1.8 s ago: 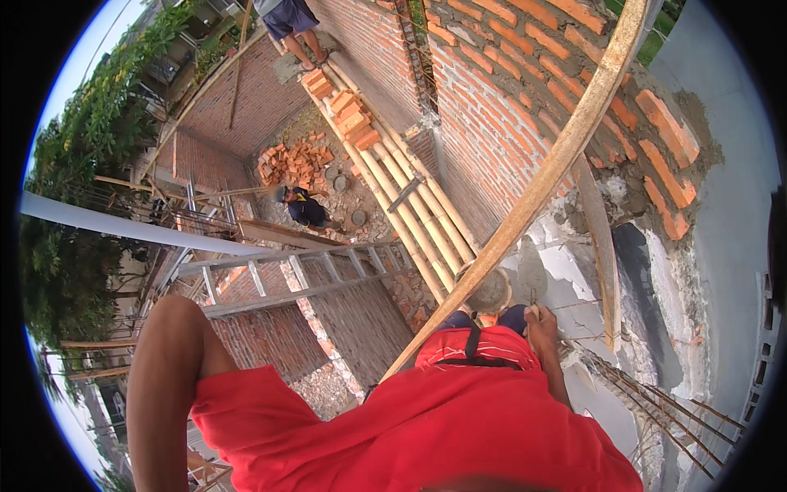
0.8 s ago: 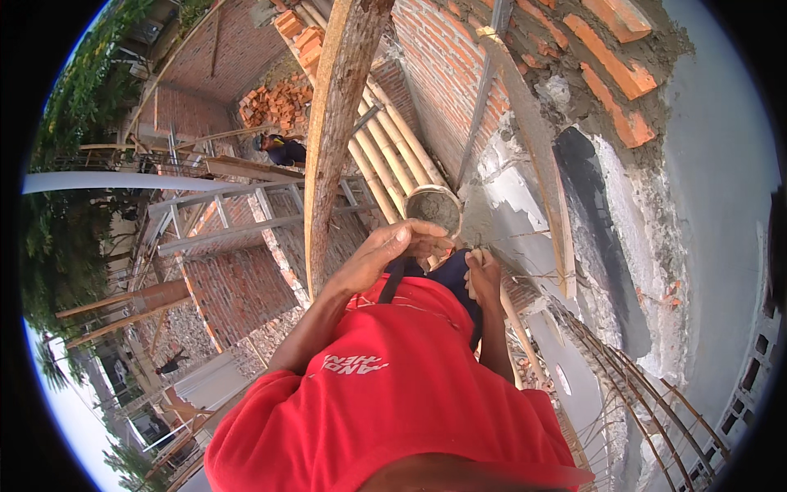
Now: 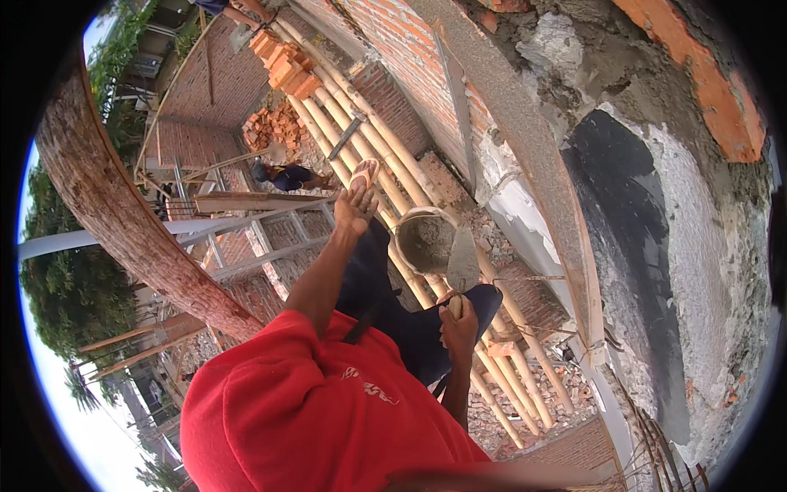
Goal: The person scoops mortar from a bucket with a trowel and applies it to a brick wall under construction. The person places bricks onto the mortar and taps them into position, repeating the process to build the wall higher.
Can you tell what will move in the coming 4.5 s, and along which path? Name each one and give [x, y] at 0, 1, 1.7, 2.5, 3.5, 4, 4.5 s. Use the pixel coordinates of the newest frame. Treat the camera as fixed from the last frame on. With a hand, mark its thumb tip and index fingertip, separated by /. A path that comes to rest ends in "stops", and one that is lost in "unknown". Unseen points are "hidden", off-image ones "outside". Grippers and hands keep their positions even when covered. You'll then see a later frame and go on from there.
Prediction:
left hand: [343, 188]/[356, 185] [374, 93]/[391, 92] [357, 77]/[371, 70] [285, 83]/[271, 72] [318, 90]/[308, 79] [294, 81]/[284, 75] [301, 88]/[294, 83]
right hand: [445, 309]/[455, 298] [454, 264]/[459, 264] [466, 285]/[468, 281] [462, 290]/[463, 297] stops

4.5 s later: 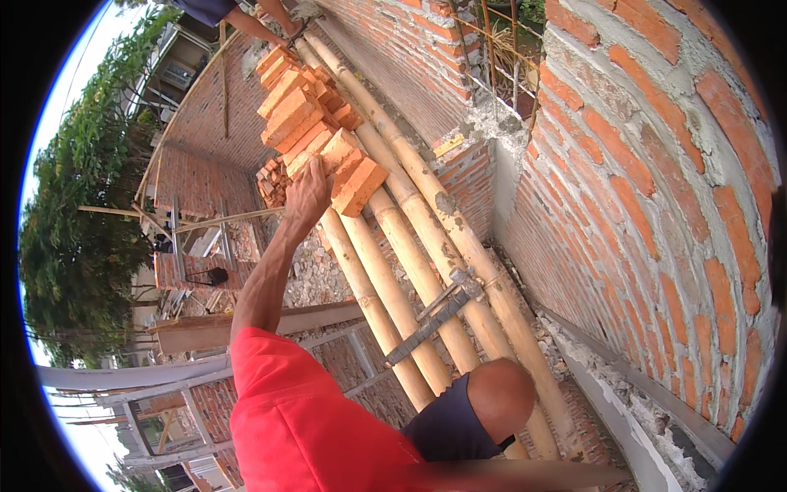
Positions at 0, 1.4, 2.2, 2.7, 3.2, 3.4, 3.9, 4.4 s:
pair of orange brick pieces: [332, 154] [470, 305] hidden hidden hidden hidden outside outside
left hand: [332, 177]/[316, 163] [457, 321]/[423, 274] unknown

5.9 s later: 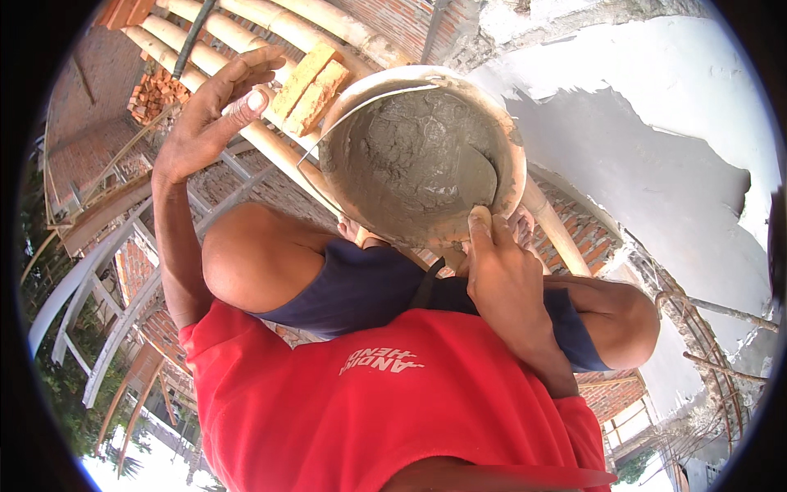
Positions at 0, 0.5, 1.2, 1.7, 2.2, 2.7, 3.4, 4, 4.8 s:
steel trowel with wooden handle: [477, 191] [480, 147] [455, 173] [449, 189] [424, 212] [460, 126] [447, 169] [451, 131] [430, 201]
mortar bucket with wire handle: [422, 156] [422, 156] [419, 161] [422, 158] [417, 166] [414, 143] [425, 145] [426, 148] [430, 157]
left hand: [265, 98]/[275, 54] [304, 121]/[295, 133] [375, 77]/[359, 108] [381, 101]/[369, 109] [381, 109]/[368, 115] [332, 95]/[342, 86] [356, 86]/[363, 77] [366, 91]/[372, 79] [391, 106]/[389, 93]
right hand: [470, 255]/[480, 225] [487, 187]/[487, 158] [477, 207]/[479, 178] [495, 229]/[494, 199] [449, 230]/[456, 226] [493, 196]/[500, 174] [490, 211]/[487, 181] [484, 186]/[480, 157] [455, 228]/[457, 213]

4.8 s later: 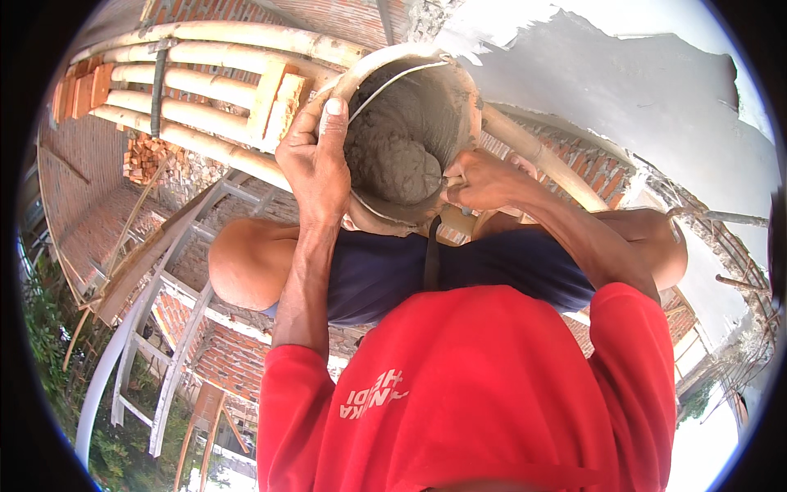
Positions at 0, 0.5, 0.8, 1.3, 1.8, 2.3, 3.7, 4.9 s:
steel trowel with wooden handle: [421, 176] [404, 151] [410, 115] [423, 130] [451, 87] [422, 166] [423, 176] [404, 150]
mortar bucket with wire handle: [400, 135] [394, 123] [390, 121] [390, 123] [396, 129] [397, 135] [398, 140] hidden
left hand: [338, 102]/[337, 90] [310, 94]/[317, 82] [312, 88]/[319, 75] [315, 92]/[321, 78] [328, 96]/[331, 82] [335, 96]/[338, 83] [340, 100]/[343, 87] [192, 168]/[181, 159]
right hand: [451, 196]/[452, 180] [433, 164]/[437, 189] [451, 159]/[441, 138] [486, 159]/[467, 131] [518, 143]/[510, 118] [460, 187]/[462, 170] [458, 192]/[459, 181] [444, 182]/[450, 180]

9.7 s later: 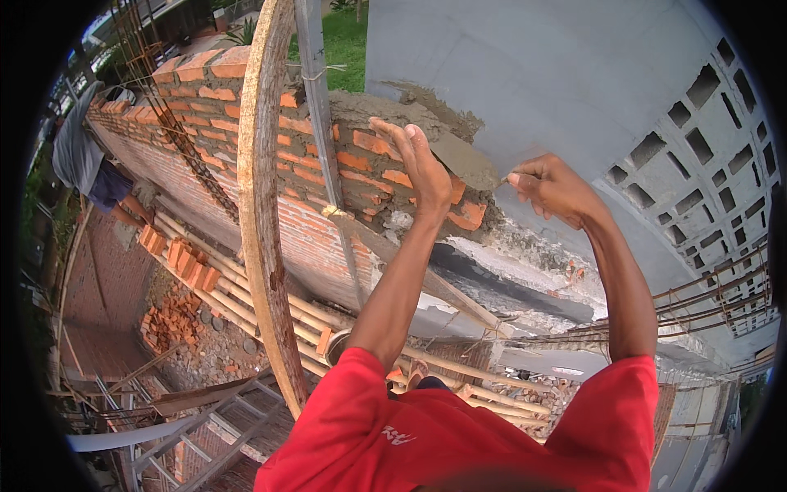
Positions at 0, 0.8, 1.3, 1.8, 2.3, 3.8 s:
steel trowel with wooden handle: [470, 165] [399, 73] [423, 102] [425, 65] [477, 120] [551, 189]
left hand: [409, 125]/[374, 122] [358, 132]/[336, 131] [378, 114]/[348, 119] [405, 120]/[371, 124] [391, 126]/[354, 120] [319, 348]/[309, 340]
right hand: [512, 177]/[516, 197] [444, 65]/[459, 70] [468, 77]/[473, 80] [481, 83]/[488, 74] [513, 165]/[519, 152] [507, 244]/[520, 234]

